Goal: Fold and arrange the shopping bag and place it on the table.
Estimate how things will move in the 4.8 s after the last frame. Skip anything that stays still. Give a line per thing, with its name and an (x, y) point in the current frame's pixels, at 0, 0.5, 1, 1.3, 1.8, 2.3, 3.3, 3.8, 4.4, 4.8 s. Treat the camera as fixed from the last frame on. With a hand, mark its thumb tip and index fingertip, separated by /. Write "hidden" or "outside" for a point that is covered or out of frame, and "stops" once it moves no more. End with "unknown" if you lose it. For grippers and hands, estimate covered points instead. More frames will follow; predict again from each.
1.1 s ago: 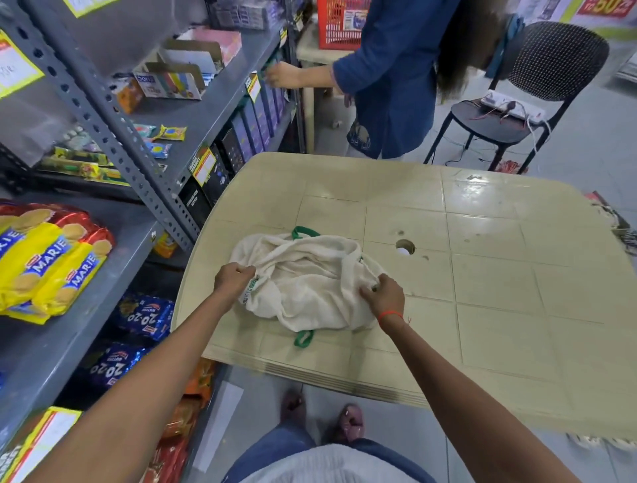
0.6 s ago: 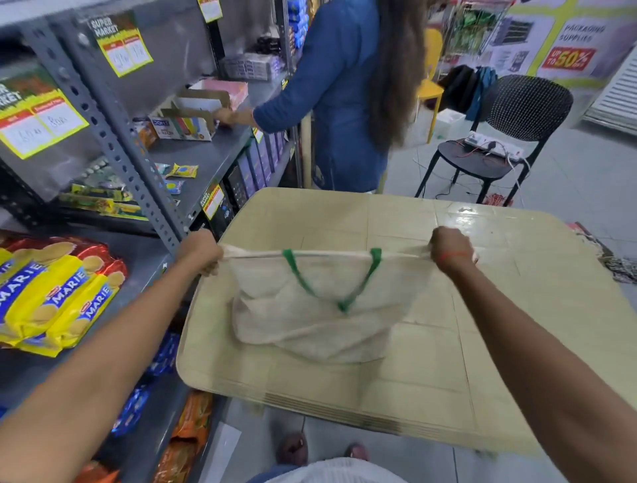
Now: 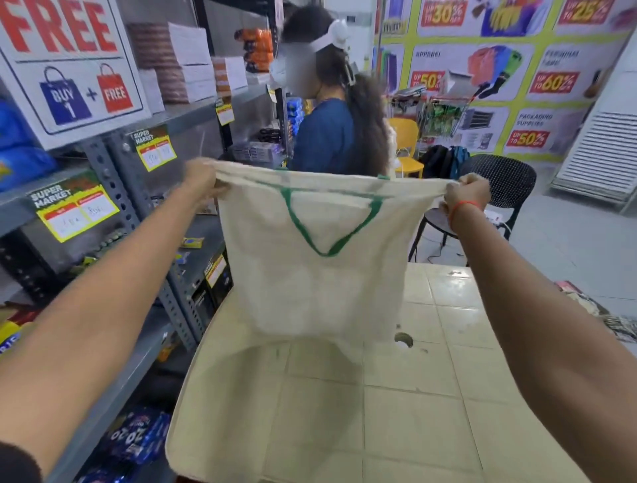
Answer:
cream cloth bag with green handles: (320, 259) (333, 280) (340, 362) (348, 349) (347, 341) (350, 347) (348, 359) (319, 385) (330, 351) (328, 343)
left hand: (211, 168)/(226, 165) (217, 280)/(225, 289) (226, 388)/(226, 400) (255, 324)/(255, 330) (283, 312)/(267, 306) (297, 413)/(297, 397) (267, 371)/(270, 371) (278, 460)/(261, 453) (307, 314)/(301, 308) (323, 388)/(322, 344)
right hand: (457, 192)/(458, 183) (446, 285)/(439, 286) (453, 385)/(453, 393) (442, 330)/(443, 333) (412, 315)/(431, 318) (396, 365)/(389, 348) (309, 420)/(301, 411) (343, 446)/(351, 444) (373, 319)/(375, 327) (331, 373)/(343, 337)

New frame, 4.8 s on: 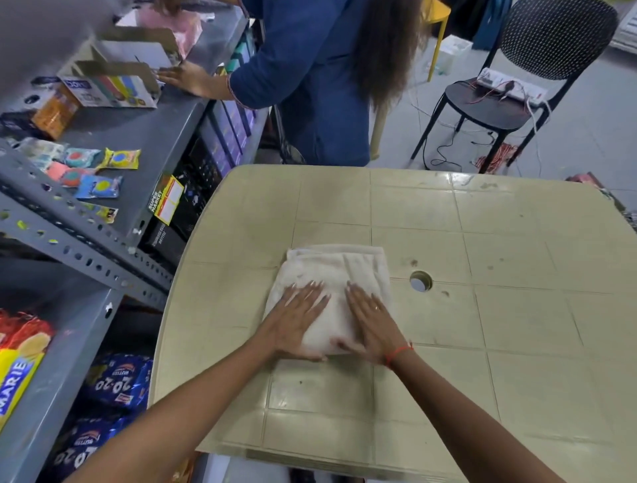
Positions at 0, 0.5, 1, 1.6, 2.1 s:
cream cloth bag with green handles: (330, 297) (332, 308) (329, 336) (324, 335) (320, 328)
left hand: (326, 353)/(321, 295) (310, 344)/(307, 332) (295, 314)/(291, 316) (321, 364)/(313, 318) (326, 357)/(314, 314)
right hand: (335, 336)/(349, 288) (359, 350)/(354, 343) (370, 289)/(376, 304) (355, 330)/(362, 307) (350, 325)/(348, 298)

